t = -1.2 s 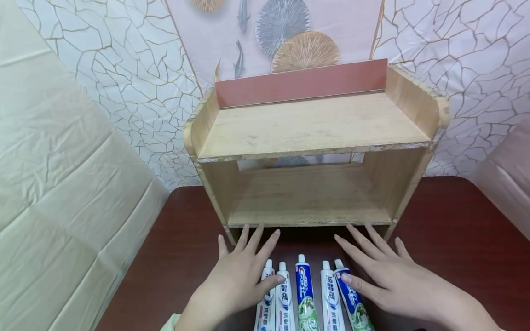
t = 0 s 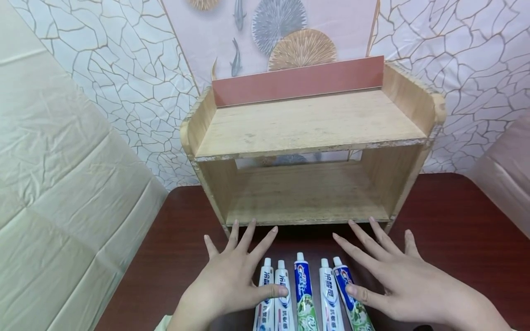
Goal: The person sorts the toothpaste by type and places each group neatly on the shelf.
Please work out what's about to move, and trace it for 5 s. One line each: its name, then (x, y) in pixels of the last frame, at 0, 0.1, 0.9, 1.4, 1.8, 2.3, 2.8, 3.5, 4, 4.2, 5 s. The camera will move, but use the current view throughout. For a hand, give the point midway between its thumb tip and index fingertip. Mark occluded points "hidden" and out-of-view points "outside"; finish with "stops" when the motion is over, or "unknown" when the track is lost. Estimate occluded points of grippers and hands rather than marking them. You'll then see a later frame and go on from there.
blue and green toothpaste tube: (352, 304) (352, 304) (352, 304) (353, 303) (351, 301) (351, 302) (355, 300) (358, 297) (363, 289) (362, 285) (355, 273)
left hand: (287, 256) (287, 255) (213, 175) (217, 181) stops

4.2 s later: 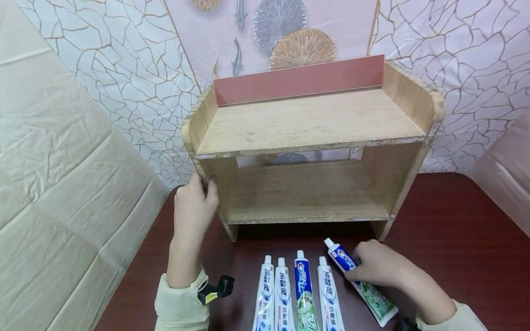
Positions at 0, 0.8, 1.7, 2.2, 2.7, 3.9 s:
blue and green toothpaste tube: (361, 282) (354, 271) (353, 253) (348, 231) (350, 221) (352, 203)
right hand: (356, 274) (350, 264) (348, 245) (345, 227) (347, 219) (351, 202)

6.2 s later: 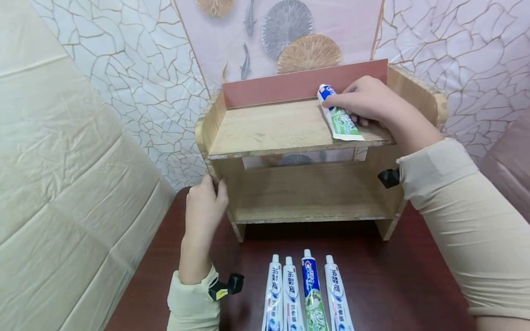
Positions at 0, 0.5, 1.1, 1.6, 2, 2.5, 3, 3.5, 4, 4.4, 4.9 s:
right hand: (336, 113) (336, 109) (337, 109) (341, 106) (340, 102) (346, 106) (347, 105) (348, 104) (351, 105) (363, 103) (375, 106)

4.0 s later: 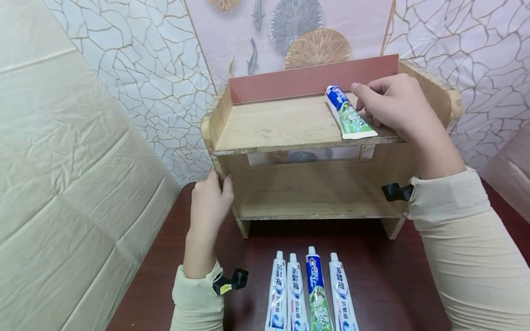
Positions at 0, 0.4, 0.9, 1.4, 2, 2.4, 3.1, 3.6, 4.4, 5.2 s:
right hand: (361, 101) (373, 100) (386, 103) (396, 111) (376, 184) (371, 189) (358, 203) (344, 214) (339, 220) (339, 220)

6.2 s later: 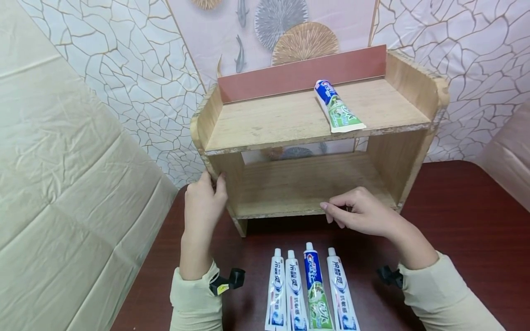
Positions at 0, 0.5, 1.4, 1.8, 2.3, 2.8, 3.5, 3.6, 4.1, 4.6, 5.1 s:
white toothpaste tube: (340, 289) (340, 289) (350, 287) (354, 279) (343, 231) (338, 197) (336, 187) stops
right hand: (331, 215) (325, 224) (340, 262) (338, 255) (335, 207) (336, 175) (339, 168) (343, 171) (343, 188) (307, 238) (307, 253)

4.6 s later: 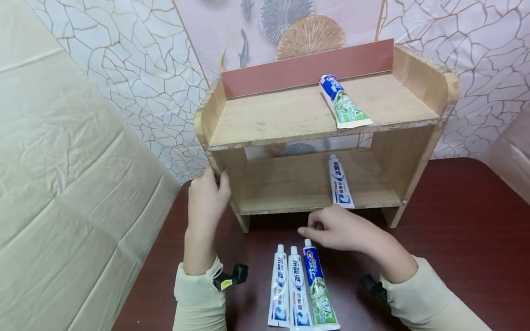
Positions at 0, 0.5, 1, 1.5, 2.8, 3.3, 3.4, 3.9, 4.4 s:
blue and green toothpaste tube: (318, 283) (318, 283) (318, 283) (326, 283) (325, 268) (321, 264) stops
right hand: (311, 234) (311, 250) (315, 266) (317, 262) (314, 254) (311, 249) stops

